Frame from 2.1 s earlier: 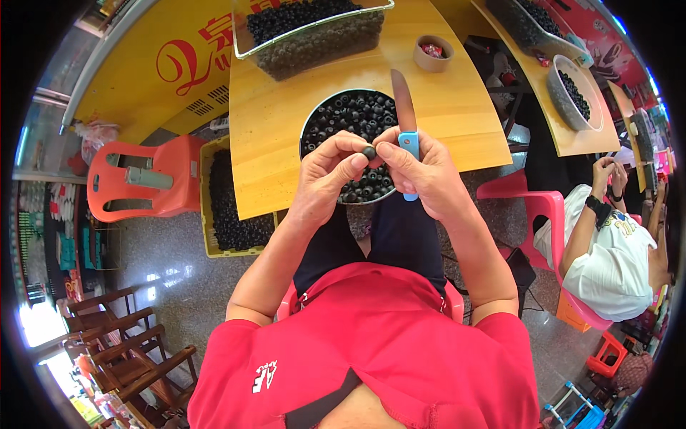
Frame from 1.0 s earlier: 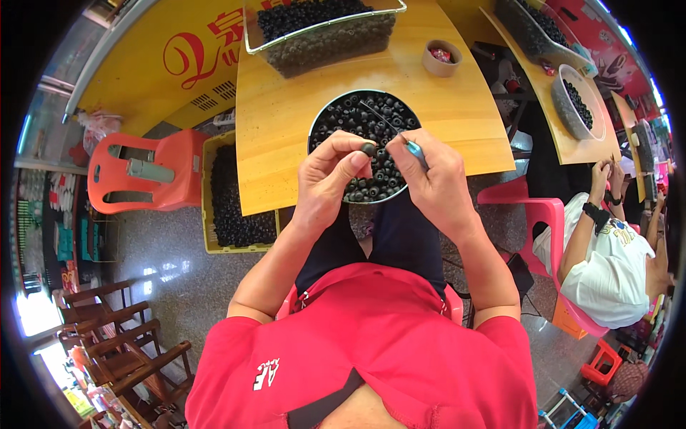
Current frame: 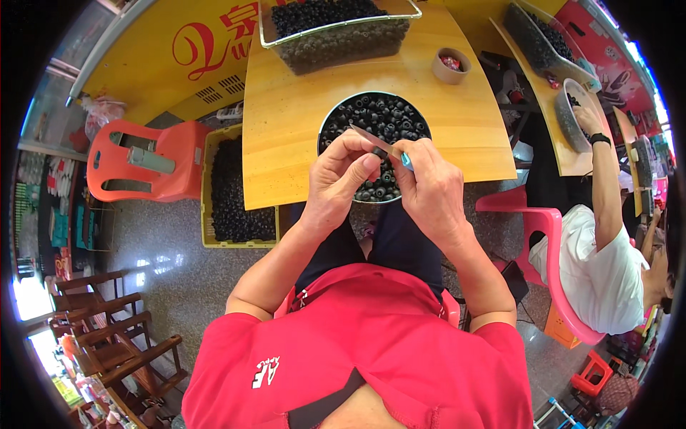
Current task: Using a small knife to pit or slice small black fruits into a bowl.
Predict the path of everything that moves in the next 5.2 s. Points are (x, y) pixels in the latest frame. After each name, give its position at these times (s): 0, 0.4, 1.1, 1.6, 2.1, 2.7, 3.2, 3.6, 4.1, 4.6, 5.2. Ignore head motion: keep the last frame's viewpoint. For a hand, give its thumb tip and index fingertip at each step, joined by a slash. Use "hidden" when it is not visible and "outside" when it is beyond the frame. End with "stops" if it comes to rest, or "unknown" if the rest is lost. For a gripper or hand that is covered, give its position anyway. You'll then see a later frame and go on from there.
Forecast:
small knife with blue handle: (392, 150) (432, 143) (435, 141) (424, 140) (434, 137) (436, 136) (433, 136) (405, 158) (412, 146) (418, 144) (403, 162)
left hand: (372, 159)/(374, 149) (238, 131)/(234, 125) (390, 161)/(386, 149) (396, 164)/(394, 149) (395, 160)/(401, 148) (393, 161)/(399, 149) (393, 165)/(397, 154) (390, 159)/(393, 149) (389, 168)/(393, 159) (388, 169)/(394, 158) (390, 163)/(393, 154)
right hand: (399, 159)/(402, 150) (429, 150)/(431, 142) (435, 150)/(429, 147) (413, 150)/(405, 152) (412, 147)/(408, 149) (411, 150)/(409, 151) (410, 154)/(408, 155) (410, 165)/(416, 155) (415, 156)/(420, 151) (405, 153)/(401, 164) (413, 166)/(415, 158)

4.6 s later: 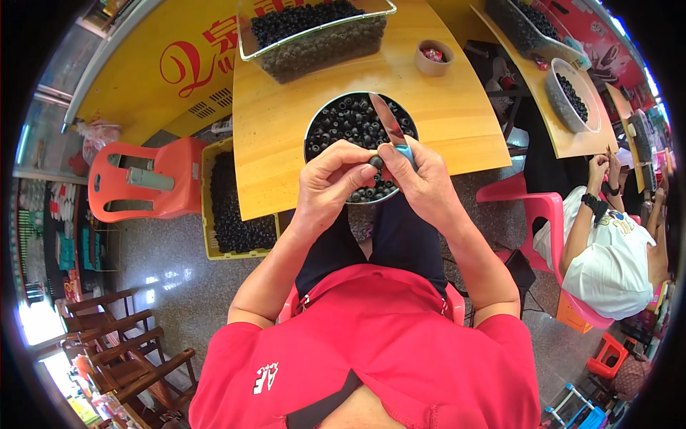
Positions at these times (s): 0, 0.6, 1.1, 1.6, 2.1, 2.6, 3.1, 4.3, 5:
small knife with blue handle: (398, 139) (385, 160) (388, 143) (423, 133) (427, 140) (406, 137) (409, 131) (396, 134) (419, 138)
small black fruit: hidden hidden hidden hidden hidden (378, 154) (378, 152) (371, 155) (238, 136)
left hand: (370, 169)/(375, 156) (371, 162)/(373, 153) (367, 171)/(370, 158) (216, 156)/(212, 150) (370, 180)/(373, 171) (374, 163)/(379, 149) (374, 159)/(382, 148) (365, 163)/(373, 154) (238, 147)/(234, 139)
right hand: (385, 151)/(383, 162) (396, 163)/(397, 154) (374, 156)/(382, 169) (410, 141)/(404, 152) (418, 148)/(409, 148) (387, 154)/(388, 155) (387, 147)/(386, 150) (395, 148)/(397, 143) (402, 146)/(397, 157)

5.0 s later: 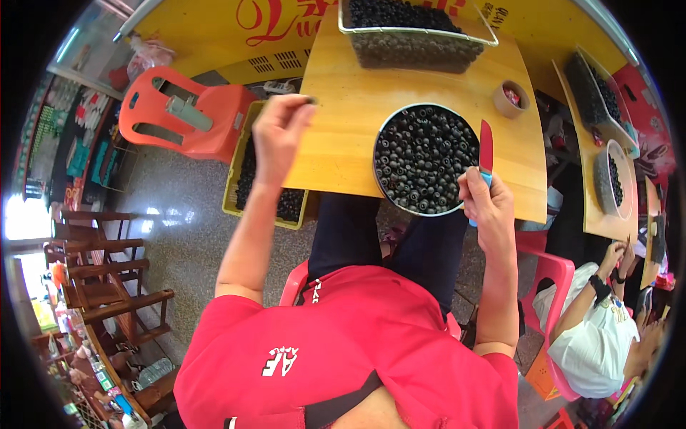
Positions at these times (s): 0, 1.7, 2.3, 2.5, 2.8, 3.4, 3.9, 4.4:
small knife with blue handle: (486, 169) (478, 162) (449, 173) (452, 173) (449, 173) (459, 154) (456, 159) (447, 170)
small black fruit: hidden (443, 169) (441, 162) (440, 164) (439, 163) (432, 161) stops
left hand: (308, 111)/(306, 102) (437, 172)/(443, 160) (435, 167)/(437, 157) (436, 167)/(437, 160) (435, 167)/(437, 161) (425, 166)/(430, 157) stops
right hand: (469, 171)/(460, 179) (456, 168)/(450, 169) (450, 183)/(457, 176) (454, 181)/(458, 176) (454, 181)/(458, 175) (447, 162)/(445, 166) (450, 169)/(453, 168) (450, 177)/(458, 172)

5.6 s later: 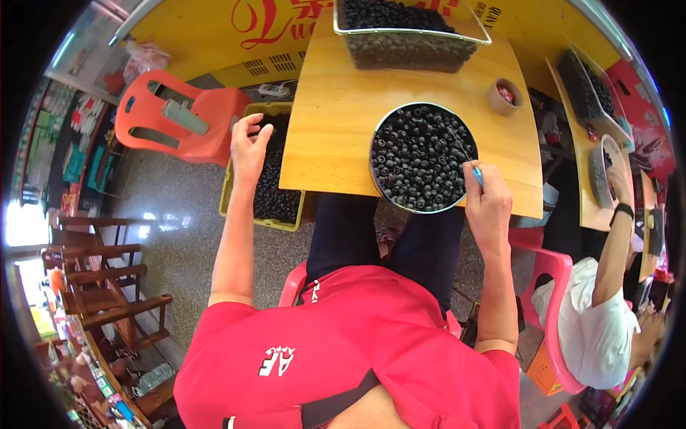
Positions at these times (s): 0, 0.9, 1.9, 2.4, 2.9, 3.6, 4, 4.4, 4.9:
small knife with blue handle: (471, 163) (479, 167) (475, 157) (473, 158) (448, 169) (463, 163) (460, 159) (491, 166) (485, 165)
small black fruit: hidden (434, 155) (441, 167) (440, 164) (439, 162) (434, 167) (429, 169) hidden hidden
left hand: (273, 122)/(267, 113) (432, 161)/(435, 150) (435, 172)/(441, 166) (433, 170)/(438, 162) (434, 165)/(437, 160) (425, 171)/(435, 162) (418, 173)/(426, 160) (279, 117)/(275, 110) (417, 162)/(416, 154)
right hand: (471, 169)/(475, 167) (471, 173)/(466, 171) (454, 169)/(449, 168) (455, 167)/(453, 166) (450, 176)/(456, 169) (446, 173)/(445, 174) (448, 166)/(437, 171) (476, 167)/(467, 171) (472, 169)/(463, 172)

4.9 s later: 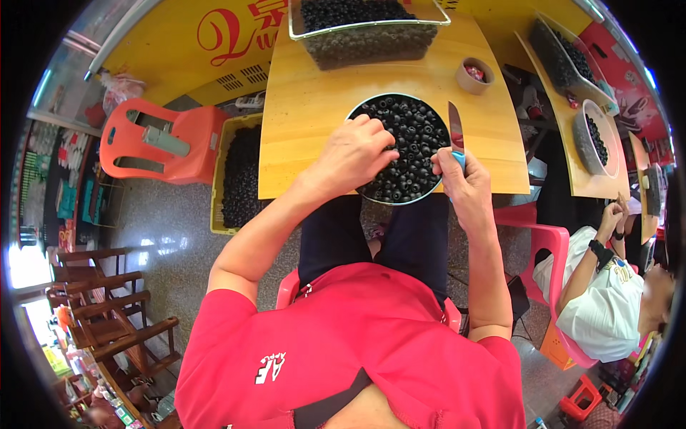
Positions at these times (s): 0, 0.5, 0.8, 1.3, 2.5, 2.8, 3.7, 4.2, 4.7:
small knife with blue handle: (458, 147) (450, 147) (446, 146) (446, 144) (419, 149) (434, 144) (407, 158) (426, 147) (438, 155)
small black fruit: hidden (404, 145) (413, 151) (411, 154) (411, 174) (403, 155) (396, 153) (393, 157) (348, 147)
left hand: (389, 154)/(386, 146) (400, 151)/(401, 140) (403, 155)/(404, 143) (407, 162)/(410, 145) (404, 175)/(409, 164) (396, 164)/(403, 150) (390, 158)/(394, 150) (389, 165)/(397, 154) (338, 155)/(338, 141)
right hand: (444, 152)/(436, 157) (437, 152)/(429, 151) (427, 153)/(419, 148) (423, 154)/(417, 152) (427, 161)/(429, 153) (416, 157)/(414, 161) (412, 164)/(417, 156) (411, 157)/(414, 156) (420, 157)/(410, 168)

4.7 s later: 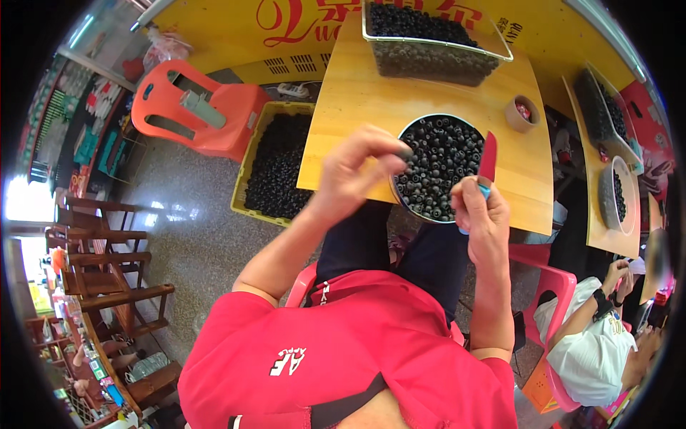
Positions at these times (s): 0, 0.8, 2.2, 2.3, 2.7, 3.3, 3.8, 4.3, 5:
small knife with blue handle: (485, 182) (510, 193) (492, 175) (491, 176) (463, 184) (464, 175) (490, 173) (508, 176) (522, 189)
small black fruit: hidden hidden (458, 183) (459, 183) (455, 179) (461, 207) (454, 182) hidden hidden
left hand: (393, 161)/(396, 148) (432, 183)/(439, 174) (451, 188)/(454, 174) (451, 188)/(455, 174) (449, 183)/(450, 175) (452, 202)/(459, 195) (445, 189)/(454, 174) (300, 120)/(298, 111) (465, 163)/(473, 158)
right hand: (469, 181)/(456, 189) (499, 192)/(487, 195) (472, 183)/(465, 181) (470, 184)/(466, 181) (464, 194)/(470, 186) (471, 186)/(474, 179) (468, 181)/(463, 182) (491, 178)/(483, 180) (507, 190)/(500, 191)

